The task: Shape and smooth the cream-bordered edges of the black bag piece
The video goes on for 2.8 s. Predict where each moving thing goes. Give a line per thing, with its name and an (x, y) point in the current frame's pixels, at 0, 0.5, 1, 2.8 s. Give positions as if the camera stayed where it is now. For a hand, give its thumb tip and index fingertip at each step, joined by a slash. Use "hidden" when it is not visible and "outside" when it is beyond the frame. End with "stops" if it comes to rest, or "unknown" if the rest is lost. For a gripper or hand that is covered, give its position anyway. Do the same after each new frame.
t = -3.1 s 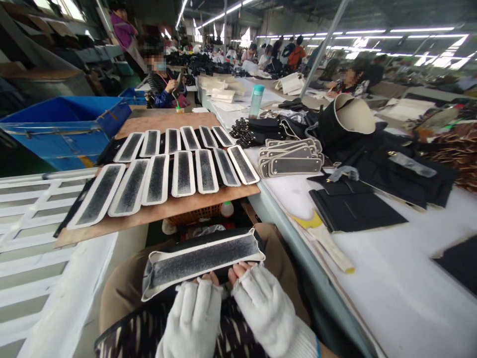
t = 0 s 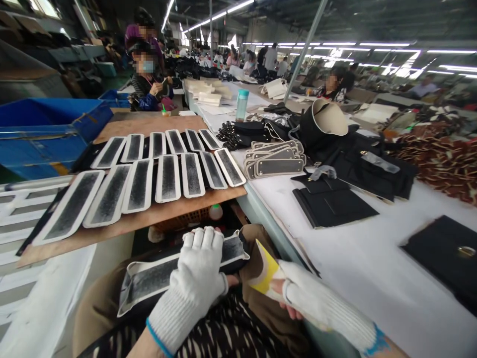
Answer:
yellow and cream scraper tool: (279, 282) (265, 277) (278, 282) (260, 287)
right hand: (271, 279)/(280, 303) (247, 263)/(254, 278) (261, 266)/(272, 288) (245, 263)/(250, 294)

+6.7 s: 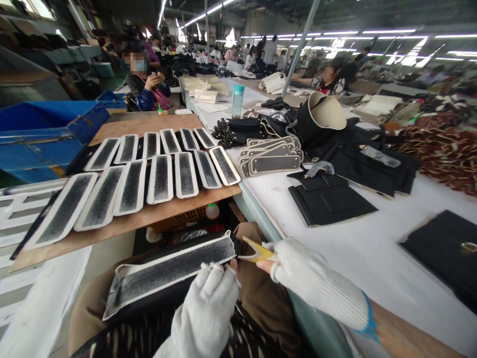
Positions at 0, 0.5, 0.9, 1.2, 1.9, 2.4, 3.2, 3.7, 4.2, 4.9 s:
yellow and cream scraper tool: hidden (259, 255) (237, 249) (268, 252) (265, 248) (260, 249) (235, 223) (233, 226) (233, 231) (235, 232)

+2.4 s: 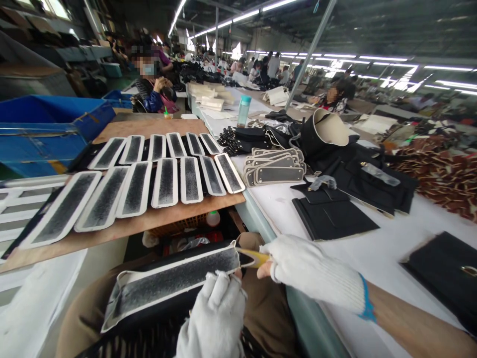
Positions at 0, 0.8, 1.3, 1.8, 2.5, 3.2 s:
yellow and cream scraper tool: (267, 262) (240, 233) (237, 235) (238, 241) (239, 242) (243, 251)
left hand: (233, 309)/(237, 286) (224, 302)/(219, 248) (232, 296)/(219, 247) (232, 303)/(220, 246) (231, 296)/(218, 249) (232, 295)/(220, 249)
right hand: (261, 264)/(274, 266) (228, 221)/(240, 225) (220, 221)/(235, 222) (219, 225)/(235, 230) (214, 233)/(233, 228) (223, 233)/(240, 236)

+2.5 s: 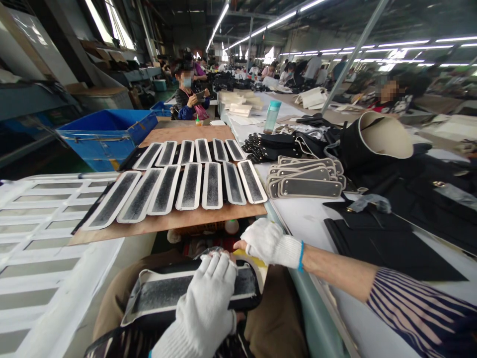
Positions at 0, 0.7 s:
yellow and cream scraper tool: (256, 260) (259, 272)
right hand: (229, 245)/(250, 242) (238, 247)/(256, 253)

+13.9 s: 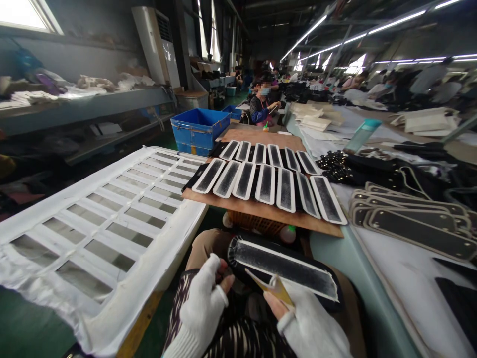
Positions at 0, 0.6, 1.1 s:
black bag piece with cream border: (282, 271) (278, 268) (274, 262)
yellow and cream scraper tool: (282, 294) (268, 281) (262, 259)
left hand: (232, 274)/(228, 264) (236, 261)/(232, 241) (235, 259)/(232, 242)
right hand: (265, 289)/(261, 299) (262, 278)/(261, 274) (258, 265)/(266, 262)

